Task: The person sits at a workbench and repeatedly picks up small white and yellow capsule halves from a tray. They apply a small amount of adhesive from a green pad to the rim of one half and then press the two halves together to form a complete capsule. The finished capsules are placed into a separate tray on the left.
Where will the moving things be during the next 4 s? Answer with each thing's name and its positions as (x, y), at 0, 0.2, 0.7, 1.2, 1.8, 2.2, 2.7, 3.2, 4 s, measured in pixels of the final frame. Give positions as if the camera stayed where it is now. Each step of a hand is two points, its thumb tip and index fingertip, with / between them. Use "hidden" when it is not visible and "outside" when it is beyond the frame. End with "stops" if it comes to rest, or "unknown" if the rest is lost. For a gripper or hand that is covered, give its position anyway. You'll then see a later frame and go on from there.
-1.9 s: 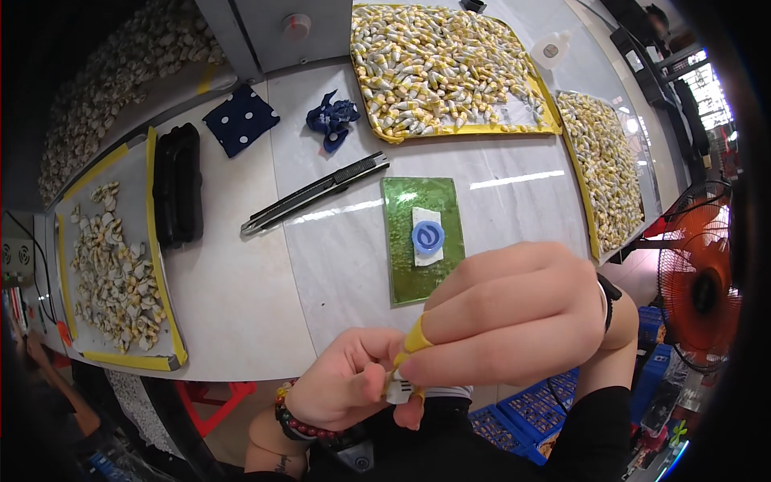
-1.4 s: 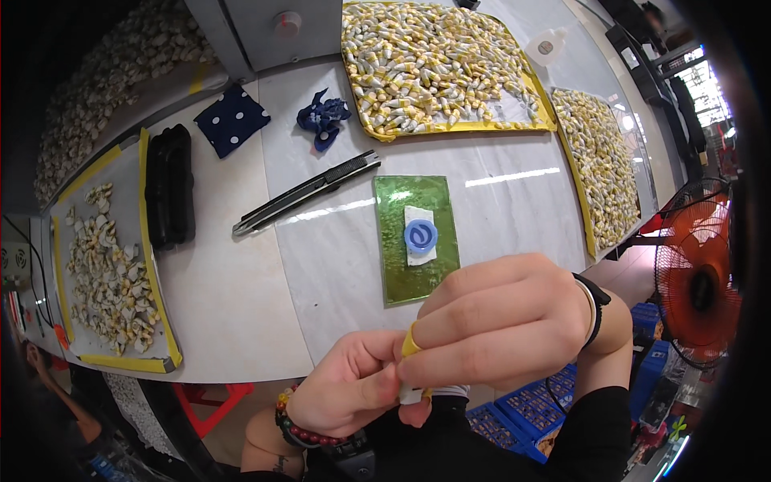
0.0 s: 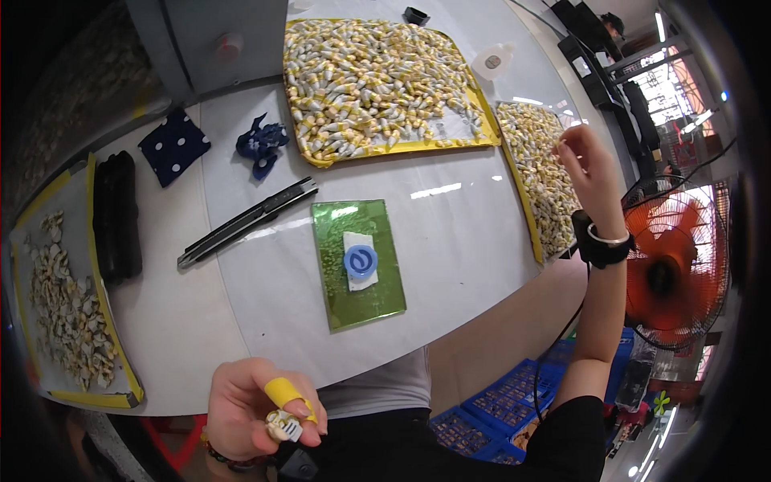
white and gold figurine torso: (286, 427) (294, 421) (284, 427) (311, 423) (354, 425) (354, 432) (345, 420) (355, 431) (356, 429)
small white and yellow limb piece: hidden hidden (292, 440) (337, 431) (380, 433) (383, 437) (369, 438) (357, 445) (361, 440)
small white and yellow limb piece: (558, 147) (490, 211) hidden hidden (354, 413) (356, 416) (358, 418) (373, 452) (373, 450)
left hand: (250, 444)/(294, 401) (270, 445)/(301, 395) (268, 459)/(296, 404) (343, 449)/(301, 398) (369, 436)/(347, 405) (375, 438)/(348, 414) (368, 415)/(335, 394) (358, 438)/(356, 411) (362, 439)/(356, 402)
right hand: (558, 148)/(560, 144) (503, 212)/(494, 198) (398, 271)/(398, 261) (392, 322)/(379, 314) (372, 416)/(377, 405) (372, 417)/(379, 409) (377, 423)/(373, 414) (380, 440)/(366, 429) (376, 436)/(371, 424)

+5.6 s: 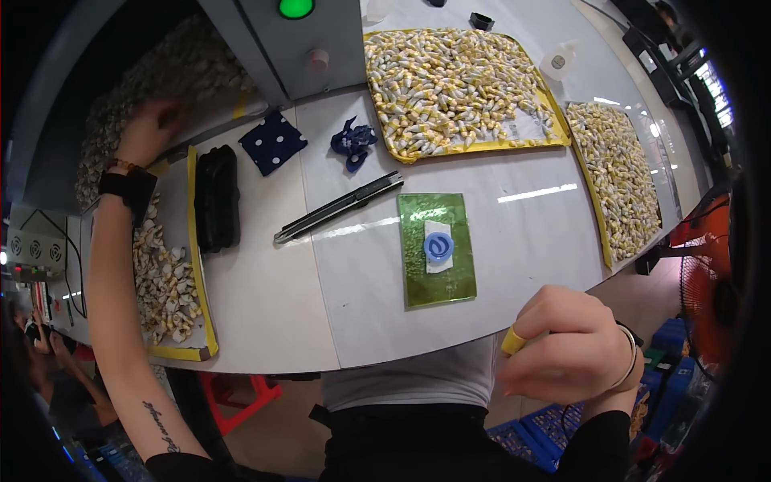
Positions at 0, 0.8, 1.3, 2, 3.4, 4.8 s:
white and gold figurine torso: hidden (371, 384) (357, 401) (360, 386) (411, 386) (364, 371)
small white and yellow limb piece: hidden hidden (514, 141) (450, 242) hidden (357, 370)
left hand: (170, 120)/(173, 101) (370, 410)/(387, 370) (322, 422)/(382, 390) (317, 403)/(381, 372) (386, 373)/(447, 370) (327, 373)/(382, 359)
right hand: (505, 383)/(508, 366) (518, 120)/(519, 114) (520, 134)/(512, 131) (482, 254)/(480, 244) (424, 366)/(419, 353) (551, 247)/(556, 241)

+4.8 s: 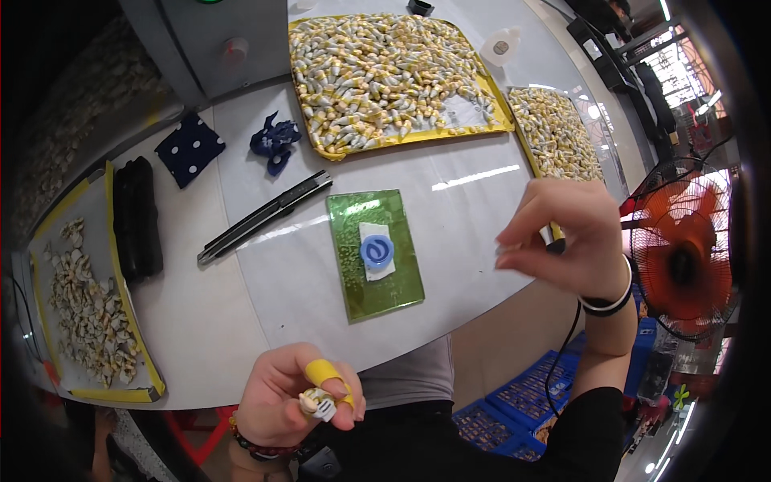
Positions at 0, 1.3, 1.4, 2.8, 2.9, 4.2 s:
white and gold figurine torso: (318, 404) (348, 414) (352, 414) (372, 401) (371, 402) hidden
small white and yellow limb piece: (310, 404) (375, 424) (379, 424) (394, 426) (385, 429) hidden
small white and yellow limb piece: (504, 249) (374, 390) (374, 393) (391, 402) (392, 409) hidden
left hand: (278, 414)/(335, 385) (377, 417)/(347, 381) (384, 421)/(353, 385) (395, 405)/(356, 373) (393, 409)/(355, 374) (81, 175)/(77, 145)
right hand: (504, 241)/(510, 234) (397, 373)/(396, 370) (394, 380)/(398, 376) (399, 397)/(402, 395) (402, 402)/(402, 399) (483, 373)/(490, 356)

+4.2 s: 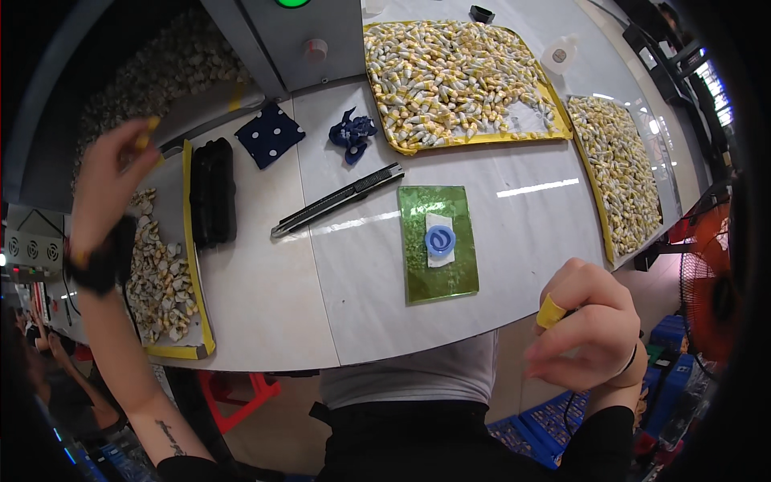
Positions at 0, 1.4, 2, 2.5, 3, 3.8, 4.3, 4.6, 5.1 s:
white and gold figurine torso: hidden (367, 358) (356, 380) (367, 371) (367, 375) (401, 374) (401, 386) (403, 399) (417, 377)
small white and yellow limb piece: hidden hidden (486, 197) (460, 241) (444, 250) hidden hidden hidden (430, 392)
left hand: (152, 154)/(148, 128) (362, 372)/(391, 334) (337, 406)/(375, 355) (347, 396)/(386, 351) (321, 374)/(392, 359) (370, 347)/(426, 358) (370, 367)/(443, 351) (389, 384)/(434, 378) (413, 399)/(418, 352)
right hand: (517, 369)/(526, 350) (541, 122)/(547, 119) (509, 190)/(494, 187) (481, 245)/(467, 238) (478, 257)/(463, 246) (420, 344)/(408, 344) (415, 364)/(402, 357) (425, 376)/(411, 358) (621, 177)/(621, 169)

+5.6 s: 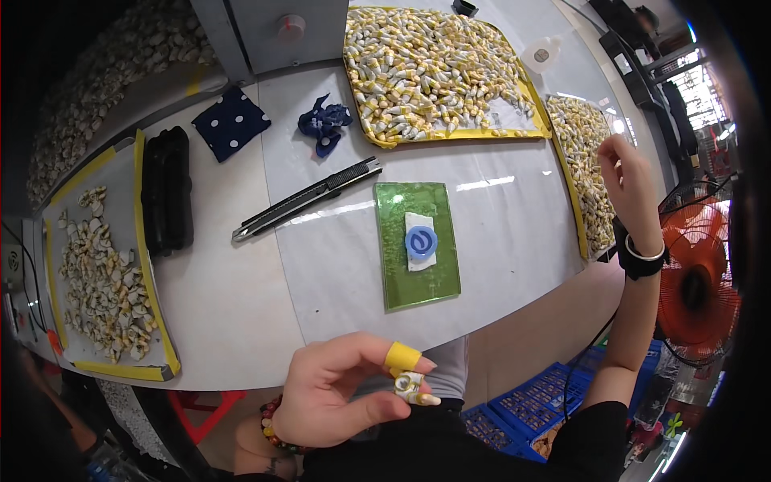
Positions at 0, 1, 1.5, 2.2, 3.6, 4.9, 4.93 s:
white and gold figurine torso: (408, 387) (364, 388) (359, 388) (404, 406) (396, 395) hidden hidden
small white and yellow limb piece: (426, 399) (367, 399) (363, 401) (432, 417) (382, 408) hidden hidden
small white and yellow limb piece: hidden (441, 242) (436, 294) (422, 391) (404, 414) hidden hidden
left hand: (407, 410)/(409, 357) (333, 405)/(384, 365) (325, 410)/(375, 364) (429, 432)/(393, 392) (402, 412)/(407, 366) (109, 100)/(104, 80) (111, 98)/(106, 79)
right hand: (606, 157)/(608, 156) (465, 250)/(467, 239) (453, 257)/(450, 245) (438, 382)/(448, 377) (438, 406)/(434, 392) (509, 378)/(513, 370) (513, 377)/(517, 368)

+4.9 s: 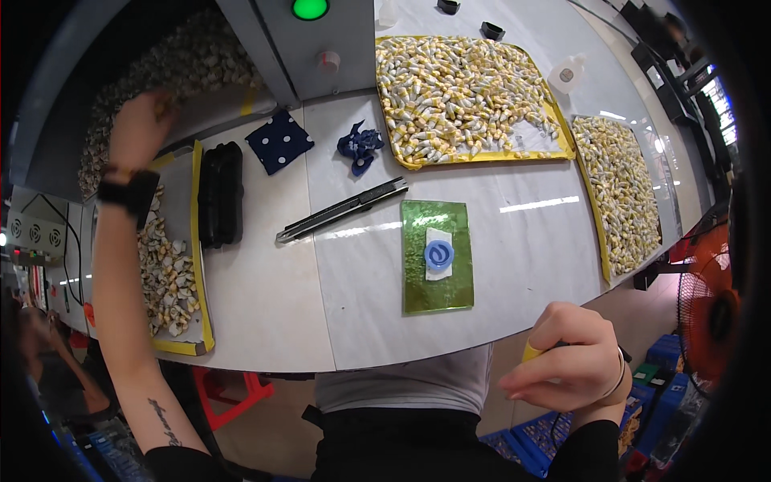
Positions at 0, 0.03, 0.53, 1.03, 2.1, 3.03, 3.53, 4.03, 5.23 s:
white and gold figurine torso: hidden hidden hidden hidden (370, 422) (351, 375) (368, 379) (400, 374) (416, 384)
small white and yellow limb piece: hidden hidden hidden hidden (508, 113) (478, 235) (446, 258) (425, 349) hidden
left hand: (169, 112)/(164, 94) (171, 110)/(165, 93) (173, 113)/(171, 97) (177, 122)/(170, 106) (359, 441)/(388, 398) (322, 395)/(365, 357) (345, 391)/(383, 360) (370, 362)/(411, 368) (402, 391)/(426, 372)
right hand: (507, 389)/(507, 379) (512, 389)/(513, 378) (553, 347)/(557, 334) (539, 352)/(543, 340) (524, 116)/(516, 108) (500, 226)/(488, 215) (476, 263)/(464, 254) (444, 328)/(437, 327) (438, 371)/(431, 354)

